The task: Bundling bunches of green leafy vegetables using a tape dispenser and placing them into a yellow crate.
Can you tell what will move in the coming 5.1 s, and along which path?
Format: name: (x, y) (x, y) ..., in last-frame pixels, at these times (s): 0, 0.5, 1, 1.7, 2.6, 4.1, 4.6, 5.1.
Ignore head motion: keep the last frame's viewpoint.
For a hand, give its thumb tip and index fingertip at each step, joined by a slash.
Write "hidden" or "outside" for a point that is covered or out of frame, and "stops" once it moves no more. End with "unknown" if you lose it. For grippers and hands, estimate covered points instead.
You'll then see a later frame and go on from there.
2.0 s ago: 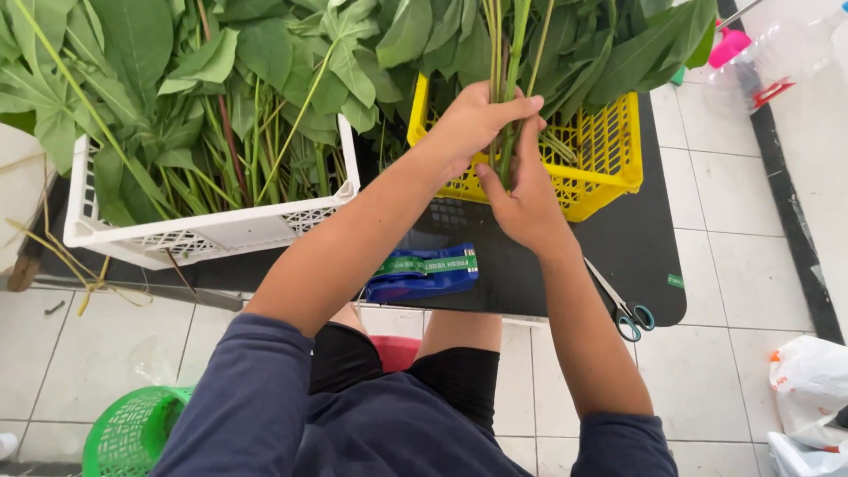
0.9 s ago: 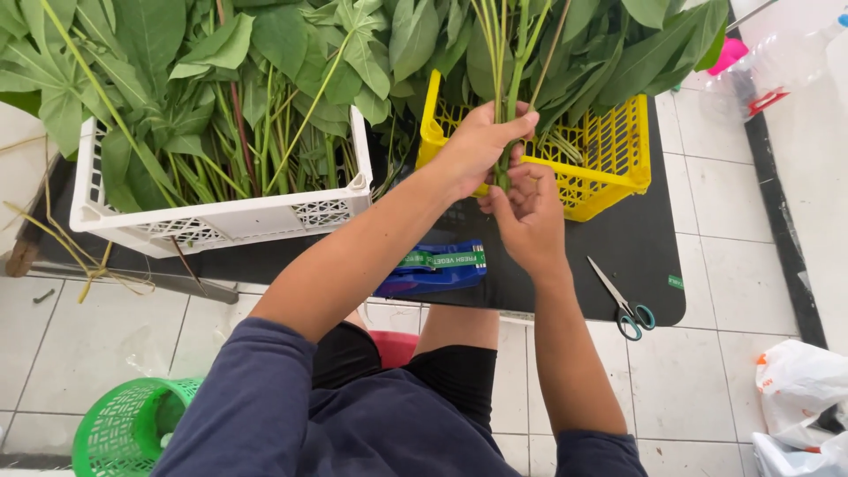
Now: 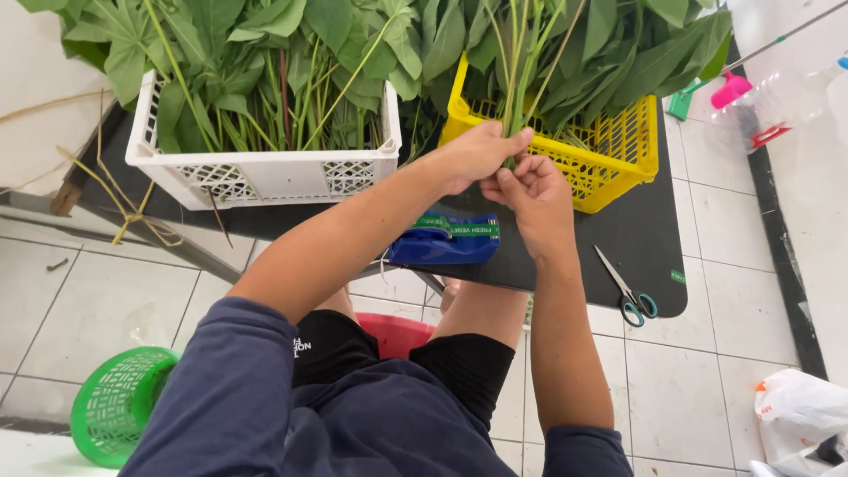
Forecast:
leafy vegetable bunch: (525, 60) (490, 59) (500, 61) (556, 65) (533, 84) (531, 101) stops
blue tape dispenser: (444, 240) (444, 240) (438, 235) (444, 234) (451, 220) stops
left hand: (528, 128)/(513, 165) (477, 111)/(467, 124) (470, 114)/(459, 122) (518, 130)/(486, 121) (504, 139)/(479, 108) (506, 146)/(489, 116) (512, 184)/(483, 115) (515, 172)/(480, 113)
right hand: (505, 171)/(518, 171) (524, 189)/(523, 191) (472, 208)/(469, 210) (479, 217)/(481, 222) (506, 219)/(509, 223) (557, 222)/(573, 210) (554, 218)/(584, 202) (522, 221)/(556, 210)

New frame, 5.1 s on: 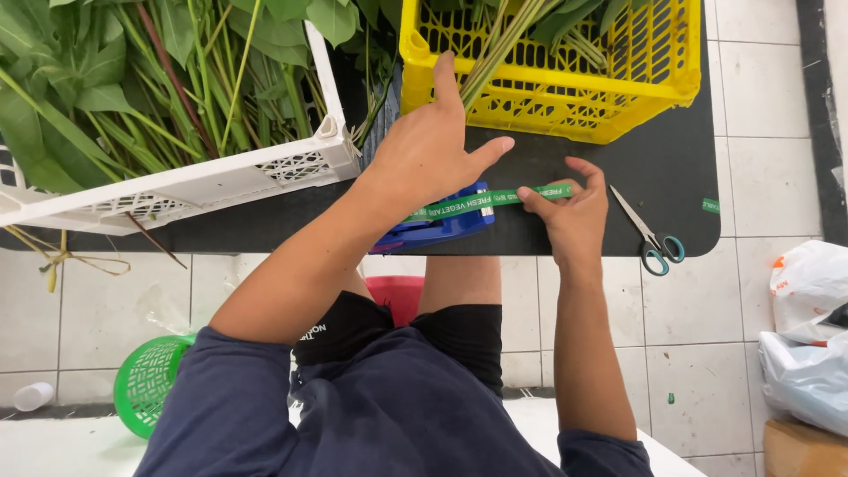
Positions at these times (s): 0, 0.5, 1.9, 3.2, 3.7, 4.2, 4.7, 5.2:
leafy vegetable bunch: (514, 32) (511, 32) (540, 7) (550, 11) (548, 22) (556, 26) (544, 14) (538, 19)
green printed tape strip: (533, 193) (525, 195) (530, 132) (538, 144) (536, 148) (522, 148) (504, 145) (499, 147)
left hand: (507, 141)/(449, 55) (503, 120)/(442, 57) (460, 104)/(509, 137) (476, 123)/(487, 131) (487, 130)/(514, 149) (536, 161)/(514, 147) (519, 145)/(485, 136) (479, 143)/(499, 160)
right hand: (522, 189)/(565, 163) (511, 188)/(551, 167) (548, 131)/(587, 110) (563, 144)/(602, 136) (560, 146)/(587, 141) (549, 155)/(571, 152) (497, 159)/(508, 145) (486, 154)/(489, 132)

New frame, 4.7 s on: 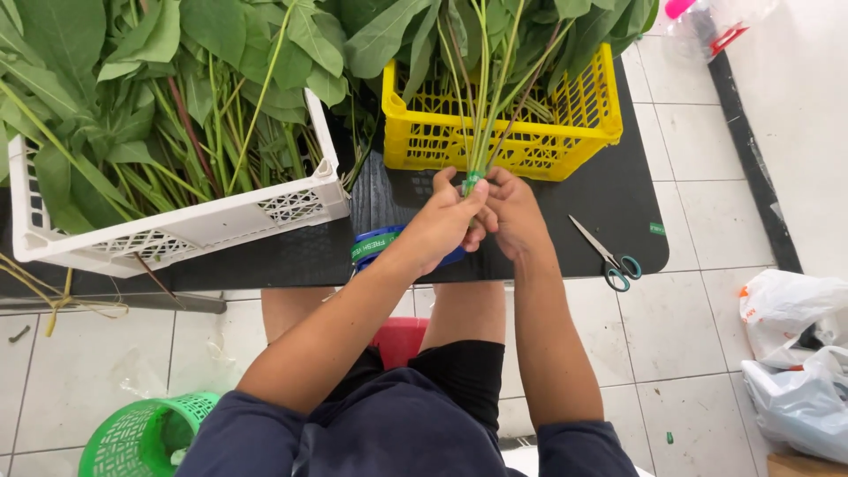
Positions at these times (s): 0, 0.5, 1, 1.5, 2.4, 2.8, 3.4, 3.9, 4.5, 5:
leafy vegetable bunch: (494, 82) (489, 85) (485, 82) (489, 79) (503, 65) outside outside outside outside outside
green printed tape strip: (473, 182) (469, 183) (460, 179) (463, 180) (464, 159) (464, 53) outside (441, 17) (448, 19) (450, 20)
left hand: (484, 177)/(456, 176) (451, 179)/(470, 193) (441, 172)/(456, 185) (451, 172)/(462, 186) (467, 167)/(463, 168) (468, 65)/(463, 72) outside/(455, 4) (439, 21)/(447, 19) (442, 22)/(449, 38) (442, 28)/(456, 26)
right hand: (468, 194)/(477, 184) (458, 189)/(460, 172) (447, 180)/(455, 163) (441, 181)/(451, 157) (471, 116)/(466, 108) outside outside outside outside outside

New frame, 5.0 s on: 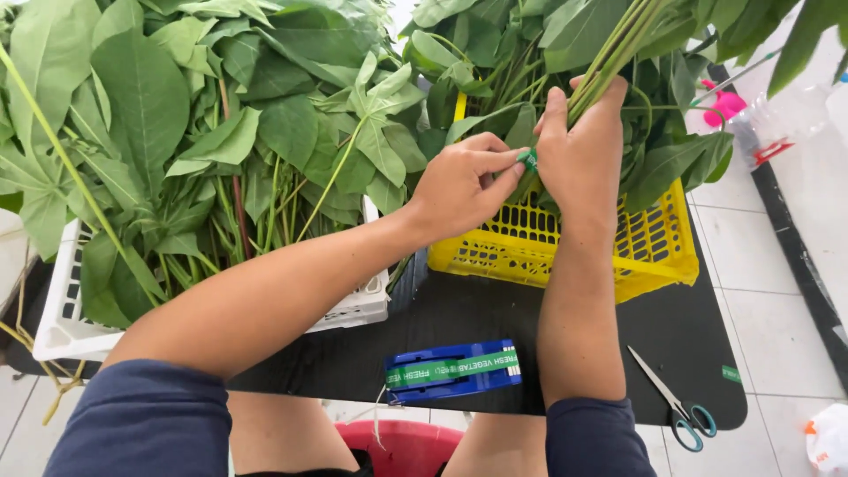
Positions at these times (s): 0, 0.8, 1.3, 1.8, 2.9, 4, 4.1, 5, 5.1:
leafy vegetable bunch: (625, 42) (634, 59) (599, 65) (698, 62) (620, 100) (602, 98) stops
green printed tape strip: (527, 159) (523, 155) (518, 168) (613, 151) (518, 189) (532, 187) (532, 187) hidden hidden
left hand: (519, 167)/(532, 163) (516, 158)/(519, 175) (521, 187)/(501, 199) (517, 223)/(512, 204) (518, 222)/(486, 224) (517, 216)/(498, 222) (517, 216)/(501, 222) (400, 163)/(346, 183) (337, 200)/(274, 195)
right hand: (559, 92)/(572, 87) (539, 126)/(571, 104) (507, 121)/(559, 114) (616, 104)/(726, 79) (587, 132)/(608, 126) (543, 167)/(550, 153) (542, 168)/(552, 154) (518, 190)/(532, 163) (492, 199)/(504, 169)

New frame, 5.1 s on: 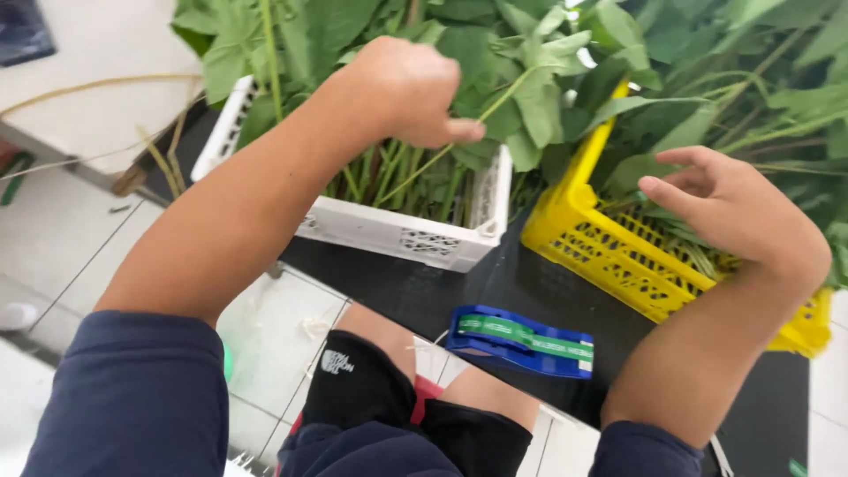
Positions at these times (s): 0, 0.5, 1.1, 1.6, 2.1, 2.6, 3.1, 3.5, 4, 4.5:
leafy bunch with red stem: (411, 20) (405, 63) (392, 51) (387, 35) (434, 37) (413, 52) (433, 115) (446, 78) (448, 86) (453, 86)
left hand: (484, 131)/(422, 108) (442, 174)/(374, 132) (427, 127)/(366, 90) (357, 43)/(345, 33) (423, 8)/(396, 63) (359, 122)/(369, 128) (460, 345)/(438, 317) (411, 187)/(386, 171) (400, 169)/(410, 171) (401, 171)/(431, 145)
right hand: (642, 183)/(657, 161) (570, 191)/(583, 171) (600, 194)/(608, 170) (601, 202)/(612, 175) (582, 168)/(606, 124) (519, 219)/(510, 186) (545, 225)/(536, 187) (552, 233)/(546, 188) (513, 246)/(502, 184) (499, 241)/(487, 185)

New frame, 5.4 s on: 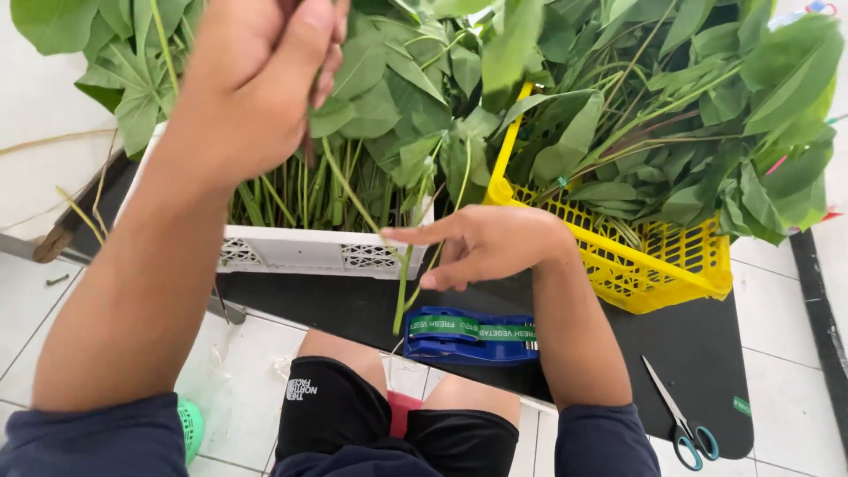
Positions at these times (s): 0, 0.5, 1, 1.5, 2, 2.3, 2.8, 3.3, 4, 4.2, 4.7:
leafy bunch with red stem: (364, 27) outside outside outside (597, 73) (597, 110) (540, 134) (566, 149) (573, 137) (580, 130) (593, 121)
left hand: outside/(335, 53) (410, 26)/outside outside (477, 70)/(494, 33) (556, 134)/(563, 140) (594, 174)/(566, 136) (546, 143)/(513, 141) (553, 145)/(551, 127) (554, 166)/(546, 136) (556, 164)/(548, 127) (560, 167)/(553, 129)
right hand: (426, 286)/(380, 238) (458, 273)/(423, 266) (672, 223)/(655, 197) (698, 151)/(696, 118) (551, 158)/(595, 73) (559, 178)/(583, 85) (625, 315)/(616, 266) (509, 324)/(505, 301) (498, 330)/(503, 323) (497, 326)/(497, 327) (500, 327)/(515, 330)

